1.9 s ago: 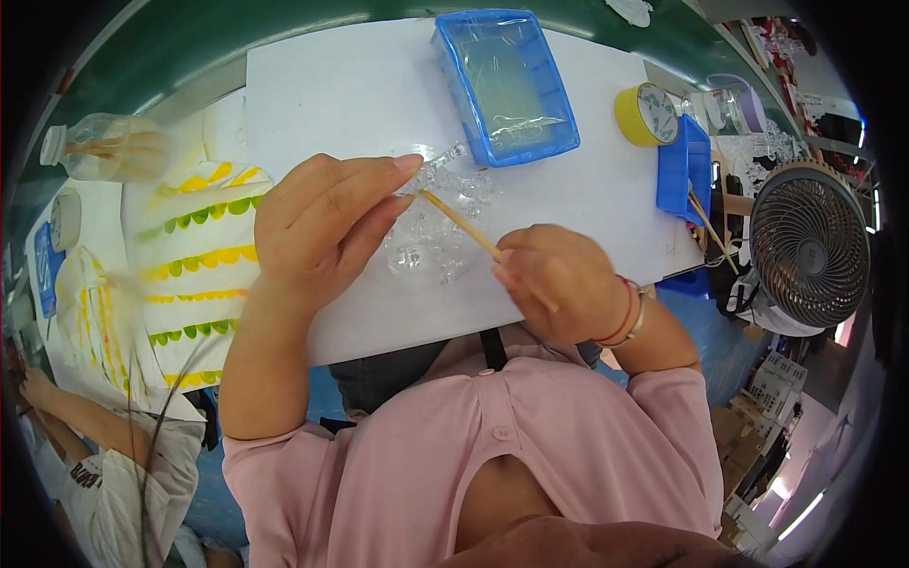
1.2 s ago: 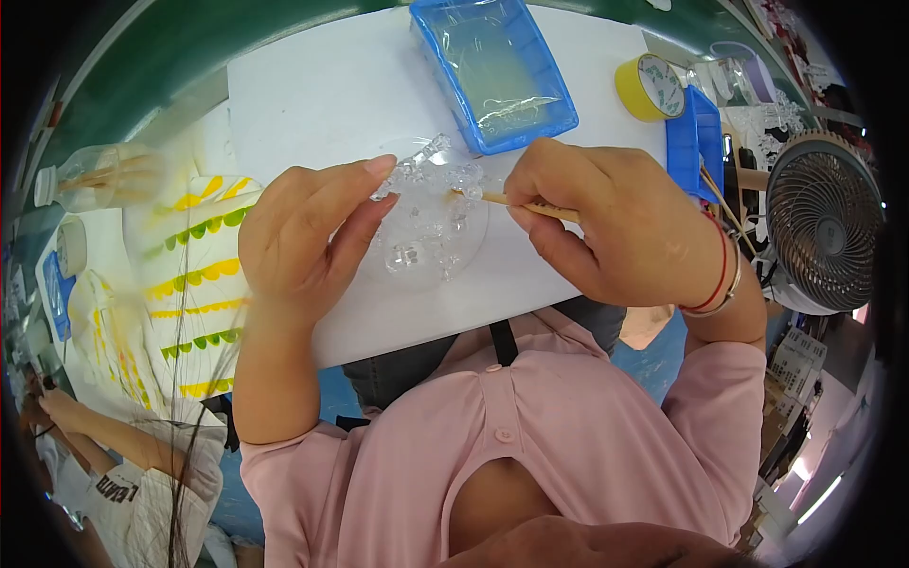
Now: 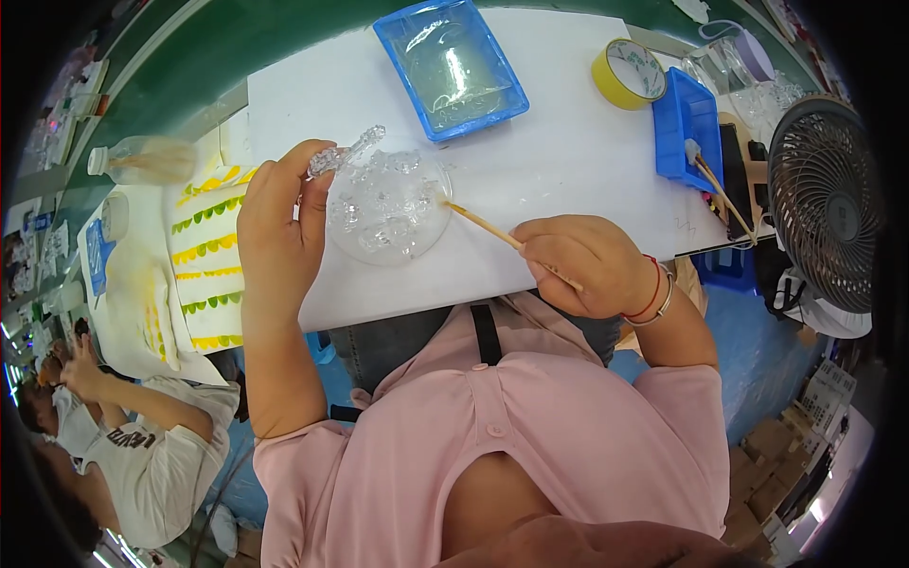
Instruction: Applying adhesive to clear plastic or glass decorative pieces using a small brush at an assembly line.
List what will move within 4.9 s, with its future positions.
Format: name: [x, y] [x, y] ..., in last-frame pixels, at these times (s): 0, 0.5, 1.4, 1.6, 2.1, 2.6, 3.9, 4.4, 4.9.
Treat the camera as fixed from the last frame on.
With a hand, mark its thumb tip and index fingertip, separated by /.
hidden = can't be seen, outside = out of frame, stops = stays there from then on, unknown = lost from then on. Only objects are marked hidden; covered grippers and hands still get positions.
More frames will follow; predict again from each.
small wooden-handled brush: [511, 243] [512, 241] [488, 275] [499, 276] [477, 262] [513, 259] [501, 263] [490, 263] [473, 294]
clear cross ornament with round base: [386, 199] [386, 201] [386, 221] [383, 224] [385, 222] [388, 225] [378, 229] stops
left hand: [328, 170]/[325, 147] [328, 170]/[327, 146] [318, 219]/[316, 183] [320, 224]/[312, 184] [325, 225]/[318, 183] [323, 227]/[318, 188] [329, 257]/[304, 226] [337, 257]/[301, 231] [341, 255]/[305, 232]
right hand: [536, 255]/[527, 245] [538, 253]/[527, 243] [523, 292]/[510, 286] [526, 290]/[517, 284] [509, 280]/[498, 271] [540, 273]/[532, 267] [531, 288]/[516, 282] [520, 281]/[509, 275] [507, 312]/[493, 306]

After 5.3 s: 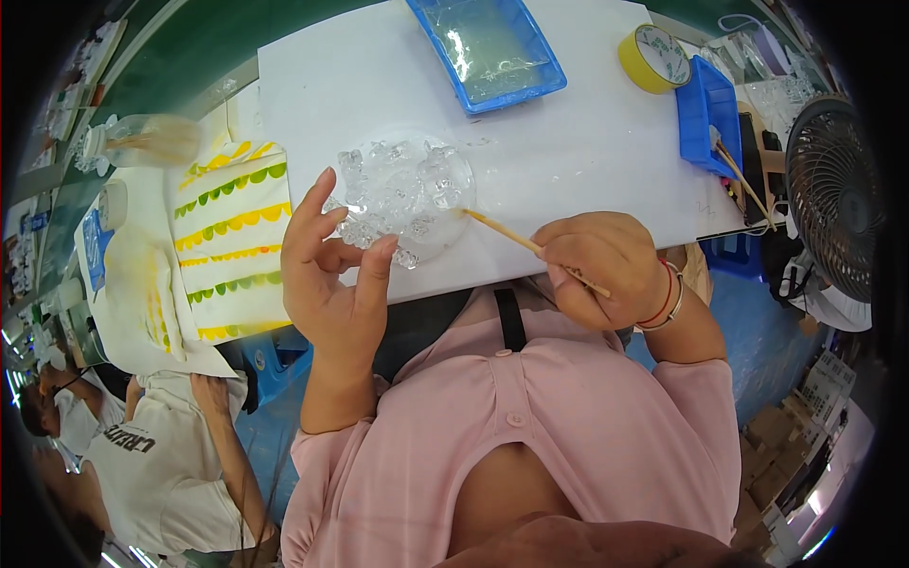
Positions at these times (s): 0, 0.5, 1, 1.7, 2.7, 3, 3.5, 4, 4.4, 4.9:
small wooden-handled brush: [533, 247] [519, 262] [506, 221] [513, 223] [501, 263] [505, 251] [528, 228] [601, 142] [561, 88] [556, 198]
clear cross ornament with round base: [402, 199] [404, 195] [388, 185] [387, 185] [396, 186] [398, 194] [401, 195] [398, 184] [399, 172] [402, 173]
left hand: [381, 233]/[330, 208] [380, 247]/[362, 215] [376, 230]/[350, 211] [374, 226]/[330, 187] [365, 235]/[344, 219] [382, 249]/[361, 239] [391, 244]/[371, 238] [393, 228]/[369, 223] [393, 220]/[371, 214] [409, 224]/[390, 216]
right hand: [557, 264]/[548, 259] [554, 278]/[545, 272] [539, 243]/[528, 237] [543, 249]/[530, 239] [530, 278]/[523, 270] [533, 261]/[523, 256] [557, 245]/[549, 239] [646, 165]/[633, 152] [583, 94]/[577, 88] [590, 206]/[581, 199]

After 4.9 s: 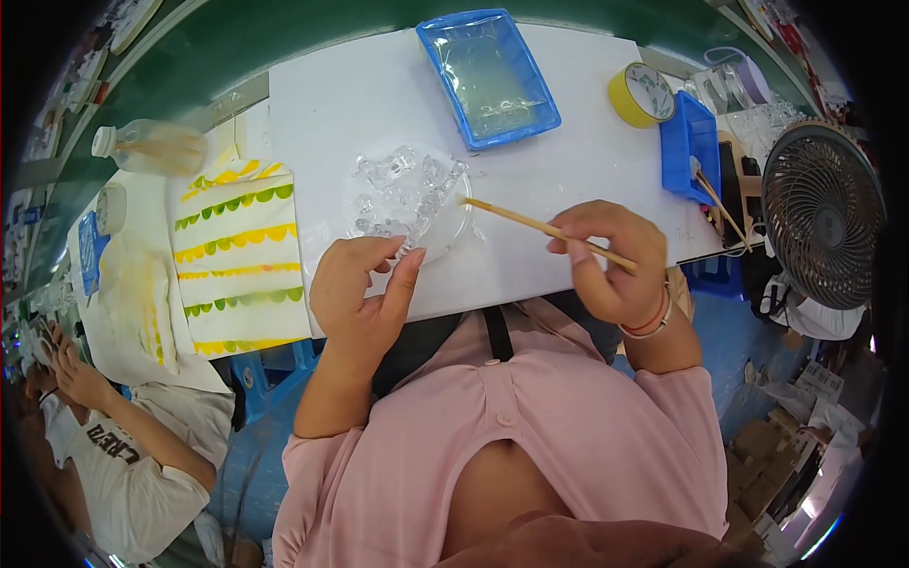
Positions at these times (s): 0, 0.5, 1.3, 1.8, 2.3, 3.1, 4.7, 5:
small wooden-handled brush: [548, 230] [533, 216] [524, 232] [521, 283] [540, 224] [527, 196] [550, 269] [549, 283]
clear cross ornament with round base: [408, 203] [426, 200] [461, 205] [478, 217] [483, 212] [540, 221] [501, 232] [502, 234]
left hand: [412, 251]/[396, 243] [413, 263]/[398, 243] [393, 249]/[381, 229] [410, 260]/[398, 244] [409, 265]/[397, 244] [413, 266]/[402, 248] [440, 279]/[437, 261] [442, 277]/[440, 261]
right hand: [579, 236]/[571, 230] [559, 227]/[554, 222] [550, 244]/[544, 240] [546, 286]/[542, 283] [565, 233]/[559, 232] [546, 207]/[544, 203] [574, 279]/[568, 276] [572, 290]/[567, 288]

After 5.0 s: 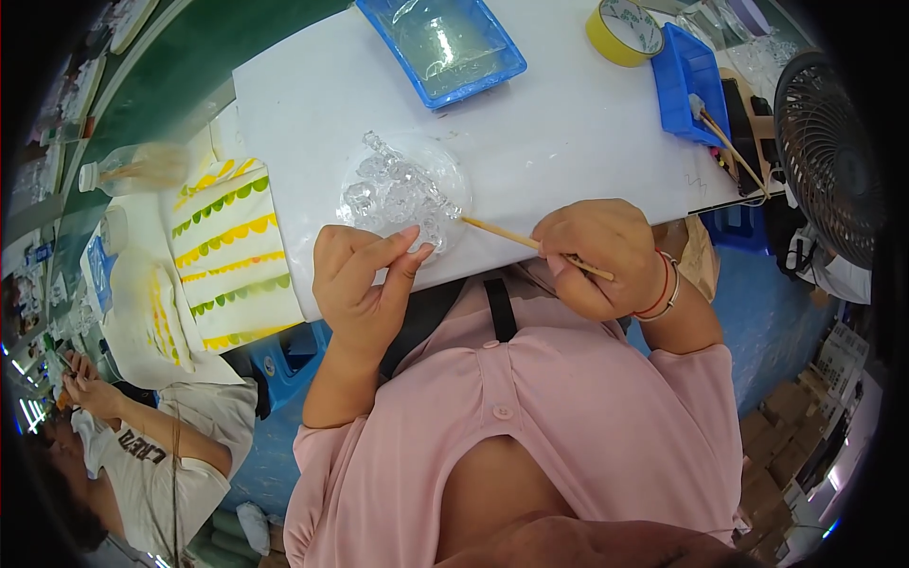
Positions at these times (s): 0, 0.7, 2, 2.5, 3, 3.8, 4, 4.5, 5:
small wooden-handled brush: [534, 244] [508, 272] [546, 161] [548, 161] [552, 159] [555, 156] [549, 149] [544, 151] [549, 146]
clear cross ornament with round base: [405, 196] [417, 198] outside hidden hidden hidden hidden hidden hidden
left hand: [421, 248]/[412, 232] [421, 247]/[410, 231] outside [360, 101]/[361, 98] [450, 194]/[457, 181] [481, 214]/[478, 206] [460, 203]/[470, 192] [432, 202]/[458, 187] [467, 215]/[466, 207]
right hand: [562, 250]/[554, 248] [546, 283]/[534, 282] [562, 232]/[556, 216] [563, 229]/[558, 218] [558, 222]/[553, 211] [547, 231]/[552, 211] [552, 223]/[551, 209] [552, 220]/[547, 209] unknown

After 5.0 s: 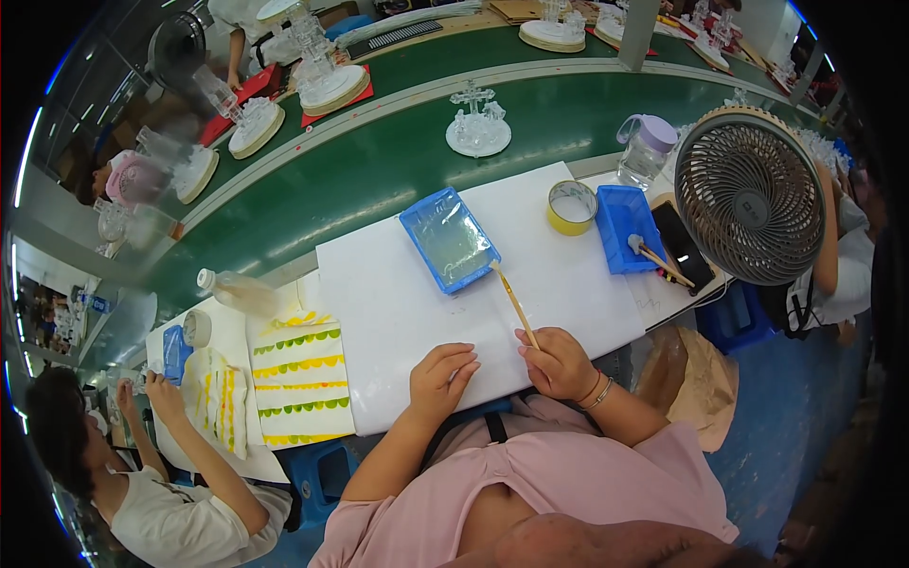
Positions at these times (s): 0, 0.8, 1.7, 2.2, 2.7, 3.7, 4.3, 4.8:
small wooden-handled brush: [523, 307] [529, 301] [549, 292] [548, 289] [545, 287] [537, 287] [542, 295] [549, 299]
clear cross ornament with round base: hidden [116, 336] [116, 336] [116, 336] [116, 336] [116, 336] [116, 336] [222, 241]
left hand: [473, 361]/[472, 355] [495, 365]/[484, 362] [491, 359]/[489, 354] [491, 356]/[487, 350] [462, 348]/[482, 334] [461, 353]/[478, 334] [187, 273]/[179, 258] [219, 243]/[223, 234]

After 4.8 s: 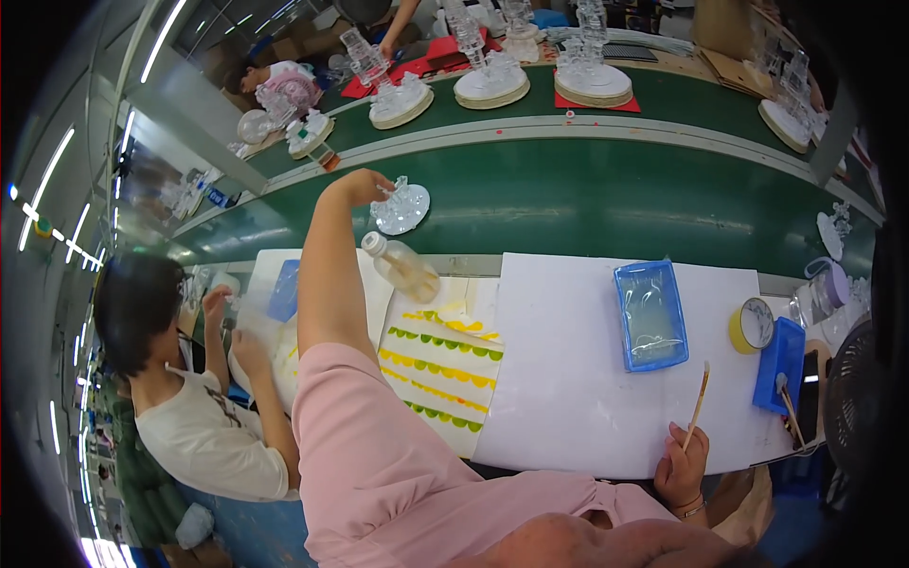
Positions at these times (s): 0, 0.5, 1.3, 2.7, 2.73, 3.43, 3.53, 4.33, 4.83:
small wooden-handled brush: [697, 408] [694, 417] [730, 392] [690, 346] [693, 346] [734, 358] [720, 389] [628, 442] [620, 438]
clear cross ornament with round base: [399, 204] [462, 146] [567, 418] [588, 391] [588, 392] [589, 393] [591, 393] [596, 392] [588, 392]
left hand: [386, 198]/[392, 190] [404, 135]/[402, 112] [559, 381]/[556, 363] [575, 377]/[571, 365] stops
right hand: [674, 454]/[670, 441] [675, 458]/[669, 446] [754, 403]/[739, 397] [700, 344]/[703, 339] [705, 341]/[708, 338] [771, 355]/[765, 358] [759, 379]/[754, 381] [640, 457]/[643, 454] [636, 452]/[637, 446]

